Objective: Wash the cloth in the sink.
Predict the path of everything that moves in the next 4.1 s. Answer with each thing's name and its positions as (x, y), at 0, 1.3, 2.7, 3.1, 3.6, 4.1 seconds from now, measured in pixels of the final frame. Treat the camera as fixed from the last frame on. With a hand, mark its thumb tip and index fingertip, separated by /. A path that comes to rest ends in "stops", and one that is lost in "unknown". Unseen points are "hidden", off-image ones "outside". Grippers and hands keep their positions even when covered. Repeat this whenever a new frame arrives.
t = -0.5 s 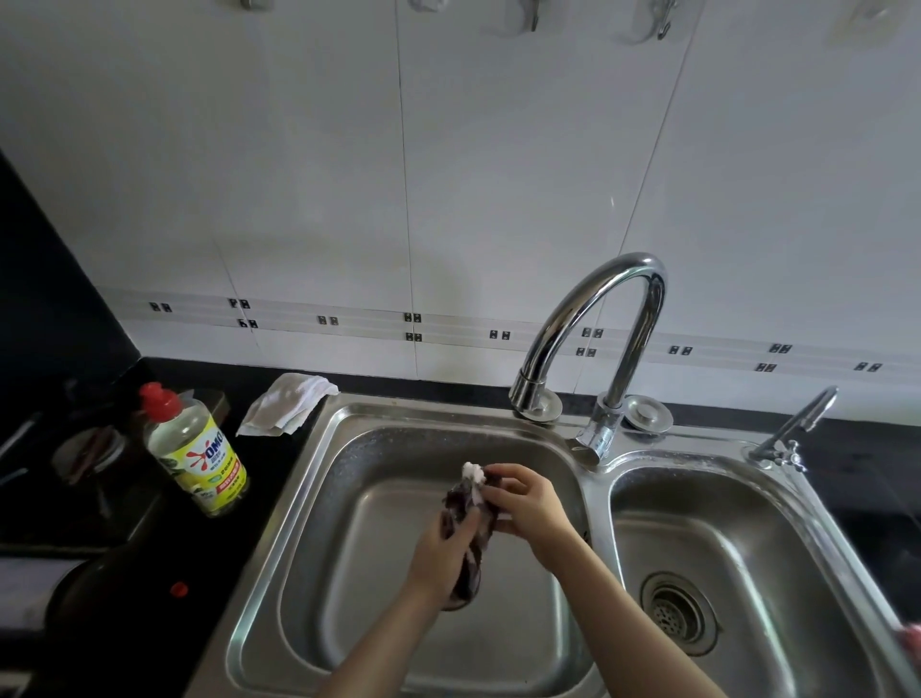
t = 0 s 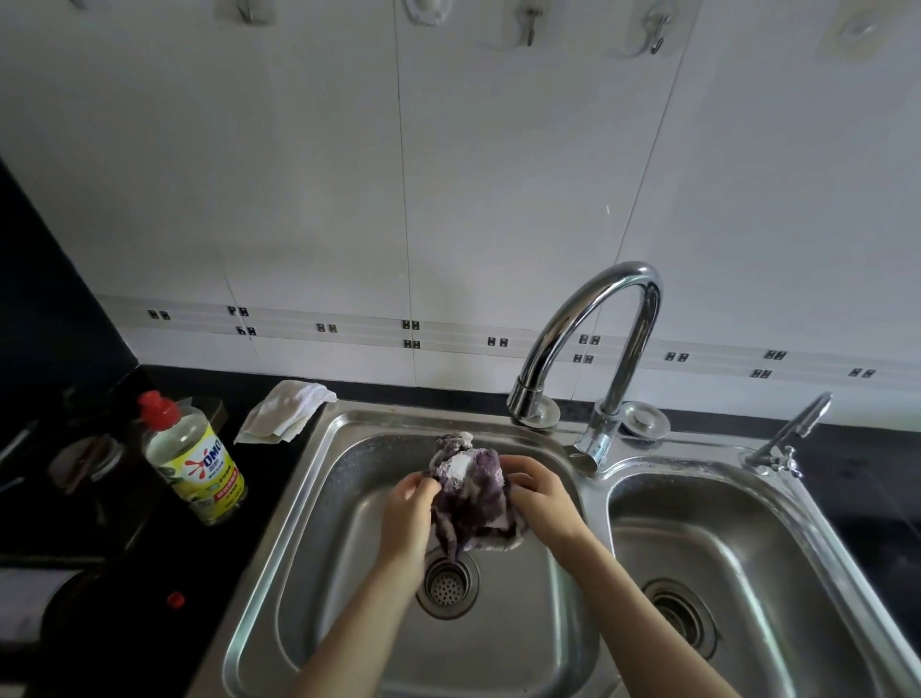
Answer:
purple and white checkered cloth: (472, 496) (471, 499) (625, 373) (636, 280) (600, 259) (568, 291)
left hand: (438, 488)/(447, 489) (422, 451)/(452, 454) (539, 266)/(532, 308) (554, 171)/(569, 207) (494, 168)/(517, 183) (455, 263)/(461, 283)
right hand: (508, 495)/(489, 469) (527, 512)/(526, 476) (721, 291)/(732, 279) (732, 153)/(761, 160) (645, 114)/(682, 118) (583, 208)/(606, 185)

